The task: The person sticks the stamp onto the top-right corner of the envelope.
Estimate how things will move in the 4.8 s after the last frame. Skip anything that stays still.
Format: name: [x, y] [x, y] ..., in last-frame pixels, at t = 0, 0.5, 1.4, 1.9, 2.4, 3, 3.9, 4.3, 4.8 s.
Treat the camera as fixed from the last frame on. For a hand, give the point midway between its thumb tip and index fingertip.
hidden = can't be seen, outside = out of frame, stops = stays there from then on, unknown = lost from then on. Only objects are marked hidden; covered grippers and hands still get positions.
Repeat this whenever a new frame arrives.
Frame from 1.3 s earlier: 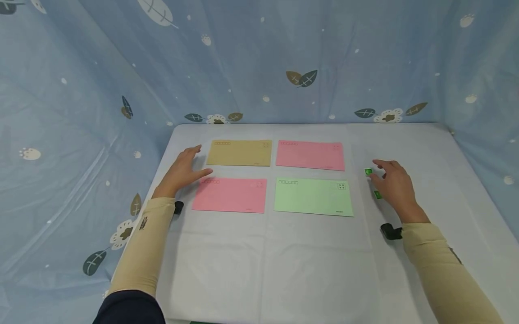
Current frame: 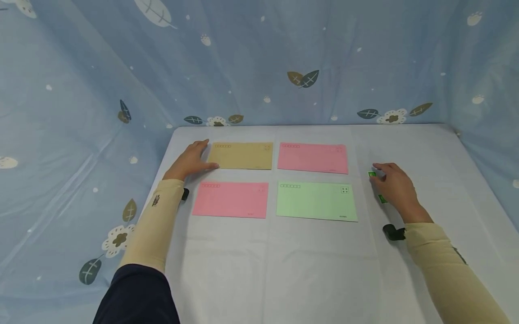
green postage stamp: [372, 175] [372, 175] [374, 173] [373, 173] [374, 171] [373, 168] [363, 164] [357, 163] [349, 161]
right hand: [375, 174] [375, 173] [373, 175] [374, 174] [376, 170] [376, 167] [365, 163] [360, 161] [352, 160]

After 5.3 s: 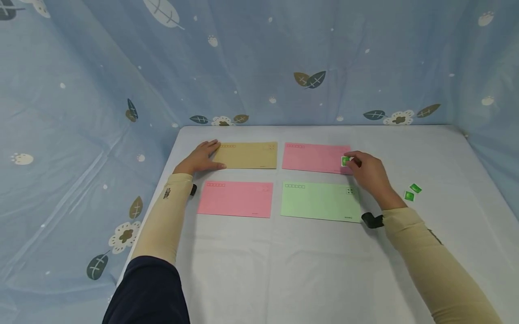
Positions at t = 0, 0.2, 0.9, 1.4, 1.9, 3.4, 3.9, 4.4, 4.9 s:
green postage stamp: [345, 161] [343, 161] [335, 160] [330, 159] [325, 159] [306, 156] [302, 155] [297, 153] [291, 152]
right hand: [347, 158] [345, 159] [336, 157] [331, 156] [325, 157] [306, 154] [302, 152] [296, 151] [290, 150]

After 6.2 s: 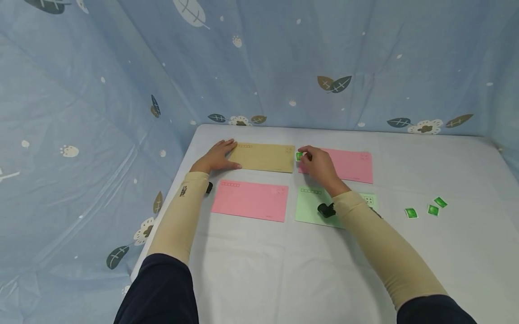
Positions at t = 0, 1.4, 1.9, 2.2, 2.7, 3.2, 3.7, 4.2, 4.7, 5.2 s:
green postage stamp: [299, 156] [297, 155] [294, 155] [293, 156] [291, 154] [288, 154] stops
right hand: [299, 154] [295, 153] [293, 152] [291, 153] [289, 152] [287, 151] stops

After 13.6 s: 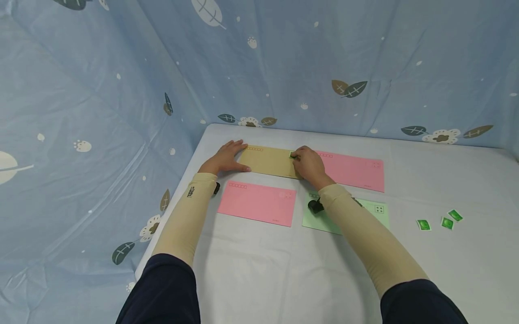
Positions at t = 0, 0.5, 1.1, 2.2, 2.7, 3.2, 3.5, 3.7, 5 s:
right hand: [292, 159] [292, 159] [291, 158] [292, 158] [292, 158] [292, 158] [293, 158] [293, 156] [301, 152]

